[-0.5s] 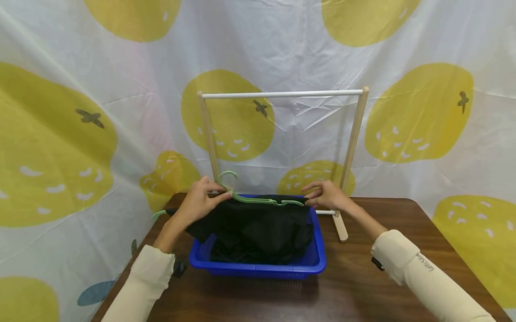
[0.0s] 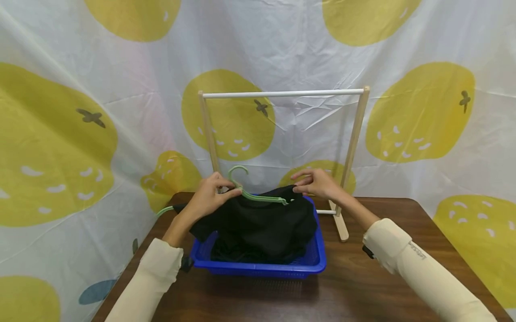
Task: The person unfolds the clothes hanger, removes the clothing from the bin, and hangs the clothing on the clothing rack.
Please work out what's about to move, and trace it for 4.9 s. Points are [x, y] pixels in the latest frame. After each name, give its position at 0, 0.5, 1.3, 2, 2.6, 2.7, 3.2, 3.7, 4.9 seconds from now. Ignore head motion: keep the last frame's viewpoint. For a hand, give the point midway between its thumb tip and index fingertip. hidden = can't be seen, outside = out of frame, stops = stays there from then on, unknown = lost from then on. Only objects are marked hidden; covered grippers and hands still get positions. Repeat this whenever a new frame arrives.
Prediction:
light green clothes hanger: [240, 188] [250, 187] [244, 181] [249, 182] [245, 182] [246, 182] [252, 182] [251, 180] [262, 177]
left hand: [244, 191] [252, 186] [247, 184] [251, 184] [248, 184] [249, 185] [255, 185] [255, 185] [232, 195]
right hand: [293, 184] [270, 179] [286, 186] [270, 189] [287, 189] [289, 190] [269, 190] [277, 191] [284, 185]

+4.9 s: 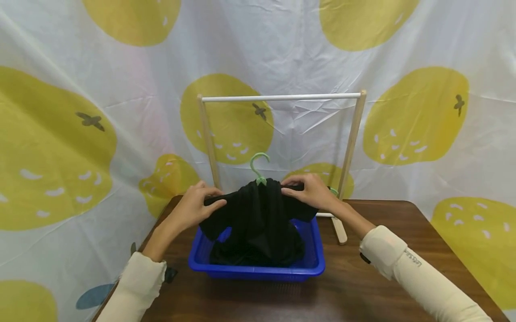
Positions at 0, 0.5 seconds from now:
light green clothes hanger: [260, 180] [265, 165]
left hand: [231, 198] [235, 186]
right hand: [283, 187] [290, 172]

